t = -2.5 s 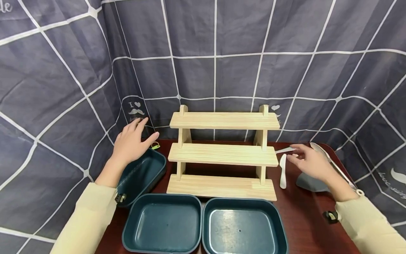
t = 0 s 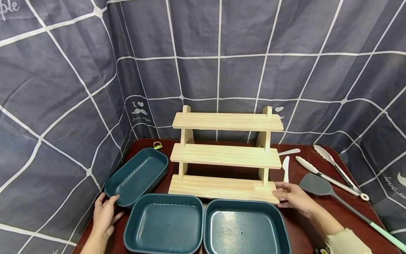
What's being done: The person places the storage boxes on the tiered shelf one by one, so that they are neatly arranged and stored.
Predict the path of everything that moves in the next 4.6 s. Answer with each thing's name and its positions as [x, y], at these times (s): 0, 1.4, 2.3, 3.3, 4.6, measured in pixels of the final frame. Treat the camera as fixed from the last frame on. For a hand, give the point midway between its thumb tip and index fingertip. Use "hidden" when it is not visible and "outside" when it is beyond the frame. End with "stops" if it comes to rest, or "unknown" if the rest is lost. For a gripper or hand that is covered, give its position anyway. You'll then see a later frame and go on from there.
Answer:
dark teal plastic storage box: [137, 177] [137, 177] [136, 176] [133, 170] [134, 153]
left hand: [112, 194] [114, 195] [113, 196] [112, 189] [111, 174]

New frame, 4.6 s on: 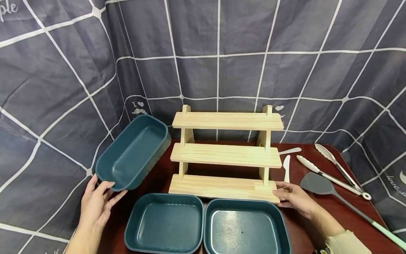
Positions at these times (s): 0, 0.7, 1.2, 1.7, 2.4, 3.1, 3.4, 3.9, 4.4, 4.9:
dark teal plastic storage box: [134, 152] [144, 137] [157, 129] [174, 122] [194, 115] [210, 108] [217, 106] [227, 107] stops
left hand: [111, 174] [121, 159] [132, 149] [146, 137] [164, 125] [177, 111] [185, 107] [195, 102] stops

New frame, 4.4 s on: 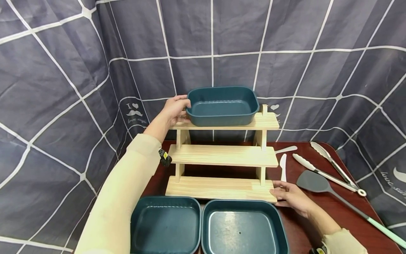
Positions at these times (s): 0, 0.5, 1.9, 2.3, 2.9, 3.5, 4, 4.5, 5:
left hand: [191, 100] [191, 101] [165, 120] [154, 147] [140, 187] [137, 209] [136, 214] [134, 218] [133, 219]

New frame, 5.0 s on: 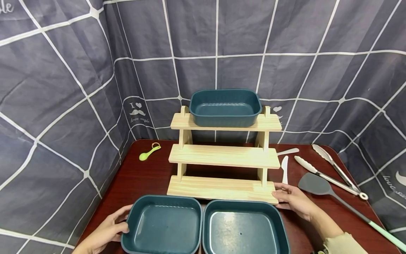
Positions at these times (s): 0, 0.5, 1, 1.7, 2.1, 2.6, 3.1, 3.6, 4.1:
dark teal plastic storage box: [163, 225] [160, 225] [159, 222] [167, 212] [174, 197] [189, 182] [209, 170] [218, 160] [222, 154]
left hand: [135, 217] [131, 217] [129, 213] [136, 203] [142, 191] [157, 177] [176, 164] [185, 152] [190, 147]

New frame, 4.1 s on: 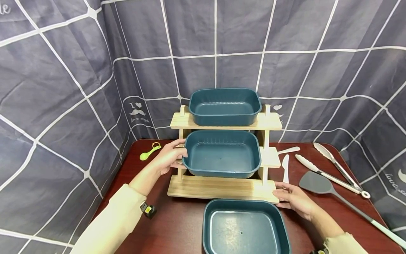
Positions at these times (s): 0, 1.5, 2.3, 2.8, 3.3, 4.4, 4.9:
left hand: [190, 147] [193, 137] [177, 168] [190, 207] [204, 219] [210, 225] [209, 226]

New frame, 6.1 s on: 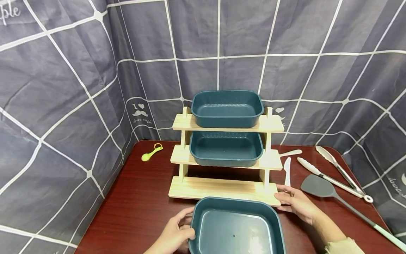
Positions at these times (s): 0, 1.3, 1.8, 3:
dark teal plastic storage box: [237, 229] [224, 208] [223, 201] [224, 187]
left hand: [197, 222] [189, 200] [190, 193] [194, 177]

